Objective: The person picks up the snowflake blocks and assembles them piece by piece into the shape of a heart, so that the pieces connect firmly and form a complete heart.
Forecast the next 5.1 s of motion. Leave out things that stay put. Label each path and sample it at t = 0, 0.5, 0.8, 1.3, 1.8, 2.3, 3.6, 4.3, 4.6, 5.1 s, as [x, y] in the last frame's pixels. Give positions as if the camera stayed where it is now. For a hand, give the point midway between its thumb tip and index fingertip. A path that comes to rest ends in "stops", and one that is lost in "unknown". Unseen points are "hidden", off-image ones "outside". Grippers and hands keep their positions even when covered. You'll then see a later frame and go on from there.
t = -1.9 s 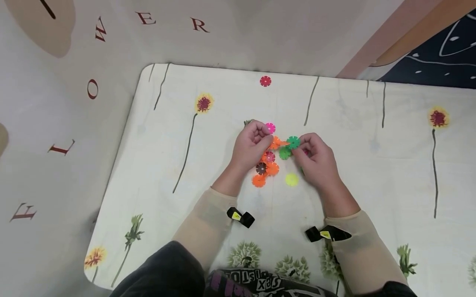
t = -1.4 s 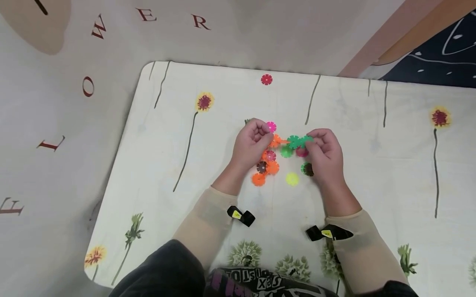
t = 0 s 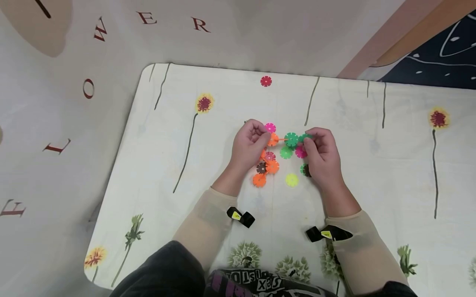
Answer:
teal green snowflake block: [303, 139] [301, 140] [302, 142] [299, 145] [299, 147] [297, 149] [301, 143] [296, 145] [294, 144] [292, 144]
left hand: [262, 132] [262, 132] [262, 132] [262, 134] [263, 135] [263, 136] [268, 137] [276, 144] stops
right hand: [301, 136] [298, 138] [293, 141] [291, 147] [290, 148] [289, 150] [292, 141] [287, 144] [293, 143] [293, 147]

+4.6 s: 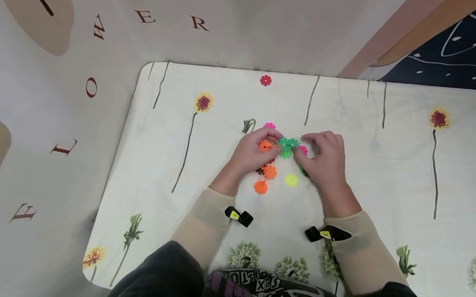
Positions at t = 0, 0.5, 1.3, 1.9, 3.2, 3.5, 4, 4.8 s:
right hand: [292, 143] [292, 147] [304, 138] [301, 138] [295, 139] [295, 138] [292, 142] [297, 142]

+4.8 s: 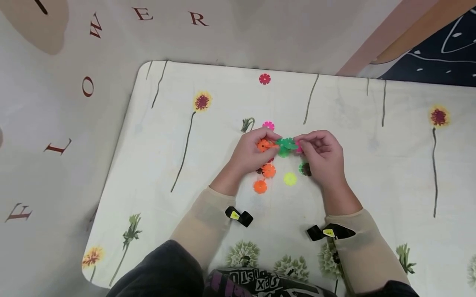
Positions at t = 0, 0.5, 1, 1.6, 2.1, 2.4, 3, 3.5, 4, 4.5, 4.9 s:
pink snowflake block: [299, 146] [303, 142] [304, 144] [307, 141] [305, 141] [303, 141] [307, 139] [305, 141] [304, 141] stops

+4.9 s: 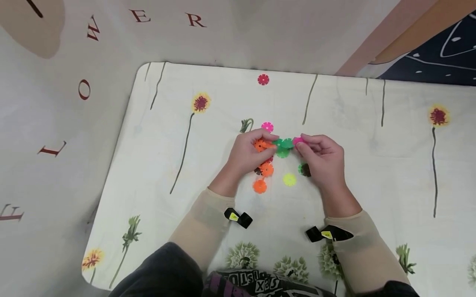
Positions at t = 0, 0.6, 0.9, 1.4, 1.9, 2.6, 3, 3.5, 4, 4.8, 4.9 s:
orange and green snowflake block chain: [262, 148] [262, 148] [261, 148] [262, 147] [264, 149] [264, 149] [264, 149] [268, 149] stops

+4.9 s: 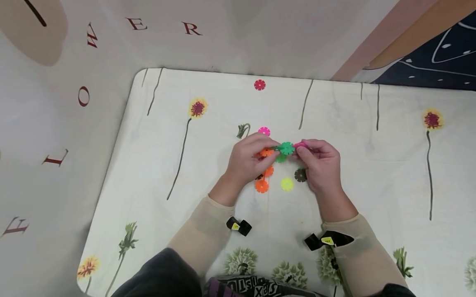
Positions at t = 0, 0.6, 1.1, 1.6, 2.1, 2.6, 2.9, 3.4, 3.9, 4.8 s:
orange and green snowflake block chain: [266, 154] [262, 154] [262, 153] [256, 150] [256, 148] [256, 145] [258, 144] [268, 136] [278, 133] [271, 126]
teal green snowflake block: [287, 148] [283, 149] [283, 148] [280, 138] [277, 131] [276, 125] [279, 127] [293, 119] [312, 115] [302, 100]
pink snowflake block: [300, 146] [296, 148] [295, 143] [289, 134] [284, 125] [282, 118] [287, 120] [301, 114] [319, 115] [311, 98]
light green snowflake block: [281, 158] [281, 158] [281, 158] [281, 158] [281, 158] [281, 159] [283, 158] [286, 156] [293, 152] [290, 153]
left hand: [273, 149] [271, 150] [272, 150] [268, 142] [262, 136] [259, 133] [262, 135] [260, 130] [275, 157] [270, 150]
right hand: [292, 144] [288, 147] [290, 142] [286, 149] [274, 156] [278, 157] [272, 166] [279, 156] [290, 146] [286, 157]

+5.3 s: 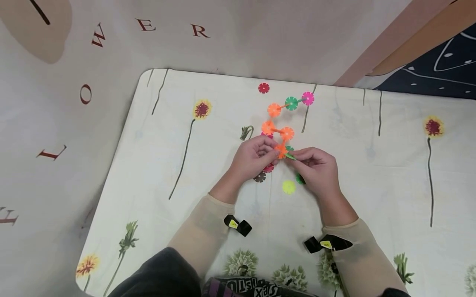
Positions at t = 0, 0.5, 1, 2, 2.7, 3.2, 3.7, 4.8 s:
pink snowflake block: [308, 98] [315, 97] [311, 90] [312, 91] [317, 93] stops
light green snowflake block: [300, 178] [300, 178] [300, 178] [296, 171] [300, 160] stops
right hand: [285, 160] [285, 162] [288, 168] [291, 168] [297, 162] [297, 158] stops

